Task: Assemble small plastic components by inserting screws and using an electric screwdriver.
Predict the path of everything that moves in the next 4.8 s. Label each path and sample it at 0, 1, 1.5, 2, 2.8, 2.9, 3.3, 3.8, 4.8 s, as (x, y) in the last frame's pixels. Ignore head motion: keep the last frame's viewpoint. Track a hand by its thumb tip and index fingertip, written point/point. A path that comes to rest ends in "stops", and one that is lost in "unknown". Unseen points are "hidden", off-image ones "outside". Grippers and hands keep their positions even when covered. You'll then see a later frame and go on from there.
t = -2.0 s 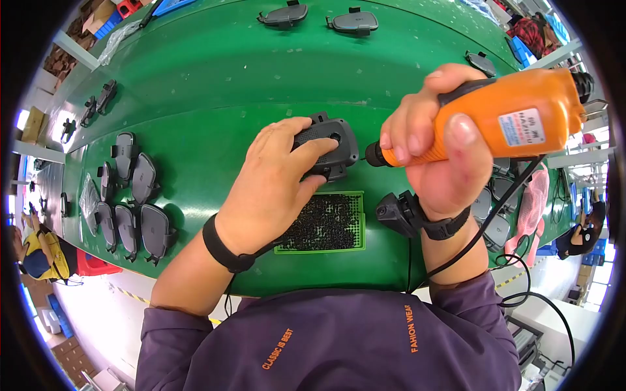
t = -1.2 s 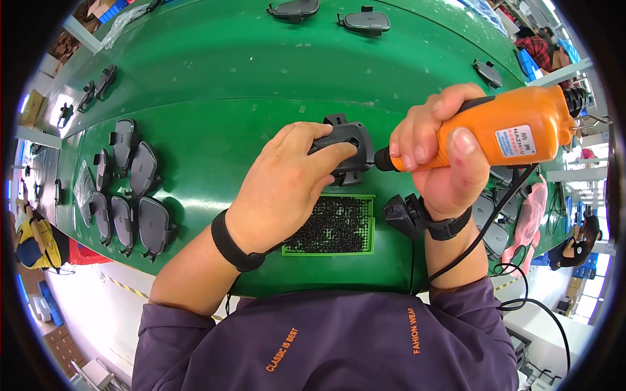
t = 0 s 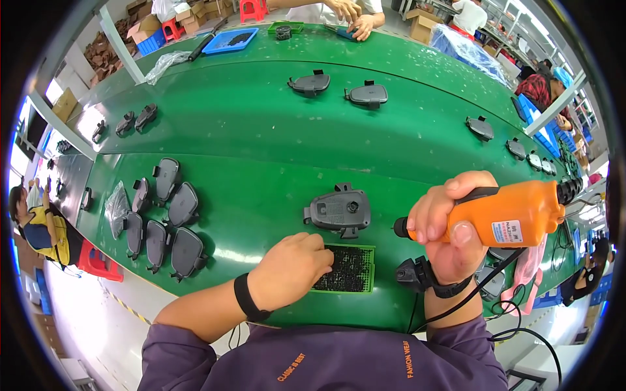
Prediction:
orange electric screwdriver: (489, 215) (401, 219) (374, 138) (352, 133) (461, 203) (491, 232) (535, 229) (520, 208) (537, 235)
black plastic phone holder: (338, 210) (338, 210) (334, 213) (330, 212) (344, 213) (345, 215) (272, 119) (260, 118) (234, 118)
black plastic phone holder: (310, 83) (310, 83) (310, 83) (310, 83) (310, 83) (310, 83) (310, 83) (295, 83) (348, 206)
left hand: (324, 269)/(326, 263) (336, 248)/(333, 239) (329, 212)/(316, 188) (329, 221)/(320, 200) (341, 217)/(332, 196) (339, 215)/(334, 196) (264, 109)/(264, 110) (272, 90)/(281, 69) (336, 200)/(334, 197)
right hand: (462, 225)/(454, 181) (417, 238)/(375, 175) (344, 138)/(331, 117) (309, 142)/(313, 129) (454, 208)/(451, 165) (501, 236)/(492, 186) (531, 235)/(520, 186) (503, 215)/(503, 177) (534, 239)/(524, 182)

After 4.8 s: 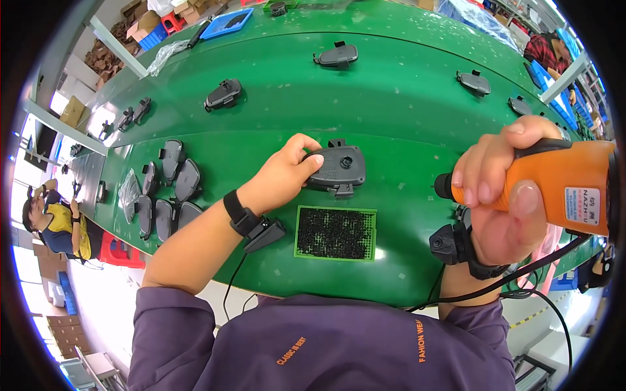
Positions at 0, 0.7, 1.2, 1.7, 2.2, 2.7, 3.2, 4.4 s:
orange electric screwdriver: (533, 186) (518, 155) (487, 166) (452, 179) (455, 92) (426, 82) (416, 79) (389, 137)
black plastic phone holder: (335, 166) (340, 169) (340, 169) (340, 169) (349, 165) (350, 166) (351, 165) (345, 166)
left hand: (323, 161)/(323, 158) (331, 243)/(335, 235) (356, 220)/(355, 212) (360, 226)/(360, 215) (347, 202)/(339, 189) (347, 205)/(339, 194) (347, 201)/(339, 192) (350, 207)/(342, 194)
right hand: (528, 190)/(510, 116) (560, 163)/(517, 98) (492, 186)/(456, 127) (476, 238)/(437, 151) (432, 79)/(414, 57) (402, 76)/(391, 67) (389, 84)/(385, 83) (428, 182)/(378, 100)

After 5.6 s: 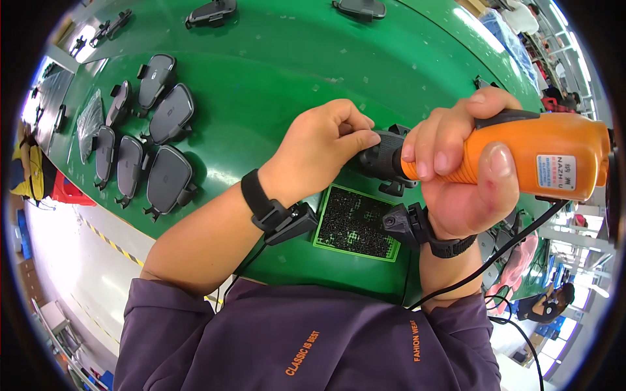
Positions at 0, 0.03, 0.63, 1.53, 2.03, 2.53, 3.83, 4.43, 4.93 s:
orange electric screwdriver: (509, 154) (505, 154) (484, 159) (492, 157) (557, 195) (550, 199) (484, 99) (558, 229) (558, 251)
left hand: (373, 136)/(365, 132) (372, 136)/(365, 132) (375, 138)/(361, 136) (372, 141)/(362, 136) (375, 166)/(377, 156) (374, 179)/(398, 164) (375, 169)/(368, 143) (365, 212)/(376, 184) (368, 231)/(367, 223)
right hand: (511, 151)/(472, 89) (505, 152)/(466, 90) (461, 163)/(436, 118) (444, 168)/(431, 121) (568, 216)/(548, 136) (562, 234)/(547, 143) (434, 84)/(426, 78) (552, 244)/(554, 165) (540, 264)/(545, 208)

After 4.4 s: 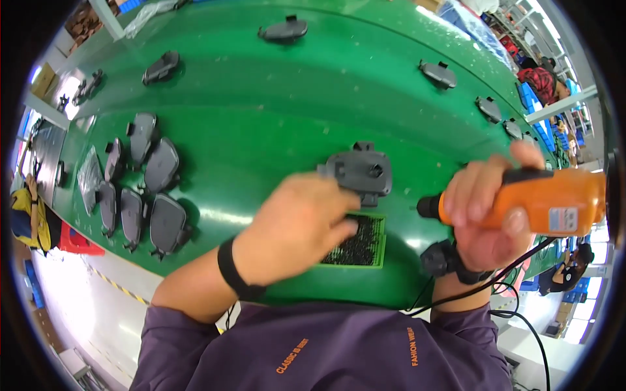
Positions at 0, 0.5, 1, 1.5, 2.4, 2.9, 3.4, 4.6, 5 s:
orange electric screwdriver: (523, 202) (534, 224) (528, 238) (511, 241) (506, 185) (491, 183) (488, 185) (556, 232) (538, 199)
black plastic phone holder: (358, 173) (358, 173) (358, 173) (358, 173) (368, 173) (368, 176) (368, 177) (323, 67) (314, 67)
black plastic phone holder: (285, 30) (285, 30) (285, 30) (285, 30) (285, 30) (285, 30) (285, 30) (285, 30) (265, 30)
left hand: (344, 229)/(348, 202) (352, 245)/(349, 238) (361, 242)/(358, 236) (374, 245)/(374, 234) (341, 199)/(360, 175) (342, 200)/(361, 180) (342, 198)/(361, 179) (307, 78)/(303, 64) (243, 38)/(247, 26)
right hand: (517, 220)/(506, 139) (513, 242)/(510, 185) (500, 269)/(498, 204) (511, 288)/(506, 214) (491, 185)/(472, 142) (472, 185)/(457, 160) (472, 185)/(458, 165) (546, 232)/(539, 186) (515, 205)/(519, 168)

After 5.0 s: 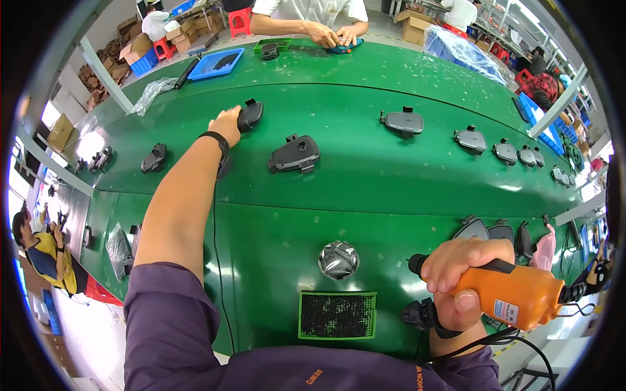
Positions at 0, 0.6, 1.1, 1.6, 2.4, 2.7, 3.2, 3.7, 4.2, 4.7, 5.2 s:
orange electric screwdriver: (494, 285) (512, 307) (520, 329) (486, 320) (477, 325) (479, 331) (479, 347) (476, 272) (462, 272) (468, 269) (488, 325)
black plastic phone holder: (249, 115) (270, 146) (342, 268) (349, 271) (349, 271) (349, 271) (349, 271) (358, 263) stops
left hand: (235, 122)/(237, 108) (245, 140)/(245, 148) (319, 245)/(316, 256) (342, 319)/(344, 304) (359, 314)/(361, 307) (371, 314)/(378, 291) (376, 322)/(389, 293) (337, 285)/(354, 269) (340, 285)/(354, 271) (345, 288)/(357, 273) (358, 327)/(355, 323)
right hand: (459, 300)/(477, 251) (482, 315)/(492, 259) (497, 335)/(505, 272) (484, 330)/(483, 263) (482, 346)/(474, 282) (499, 363)/(493, 314) (496, 376)/(496, 328) (466, 274)/(442, 231) (439, 280)/(433, 250) (456, 281)/(443, 244) (496, 345)/(486, 287)

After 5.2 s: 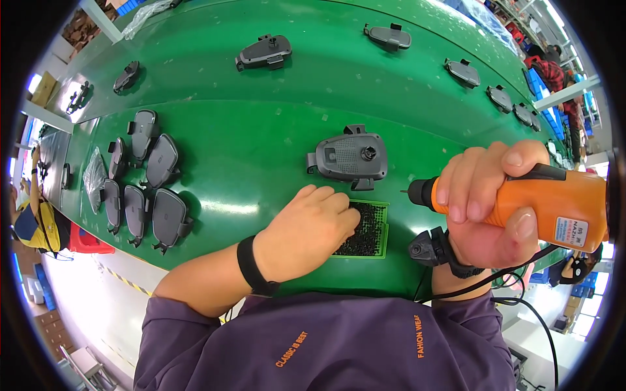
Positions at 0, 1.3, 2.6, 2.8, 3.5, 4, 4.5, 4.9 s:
orange electric screwdriver: (518, 203) (512, 220) (474, 87) (471, 93) (518, 153) (536, 205) (506, 211) (487, 215)
left hand: (346, 234)/(344, 229) (370, 230)/(374, 215) (338, 180)/(356, 158) (340, 182)/(356, 161) (342, 194)/(354, 170) (343, 233)/(343, 227) (355, 217)/(350, 209) (360, 225)/(350, 215)
right hand: (529, 231)/(513, 156) (539, 278)/(529, 194) (439, 78)/(429, 71) (438, 86)/(431, 80) (492, 140)/(485, 99) (504, 224)/(493, 140) (519, 250)/(490, 128) (511, 273)/(495, 153)

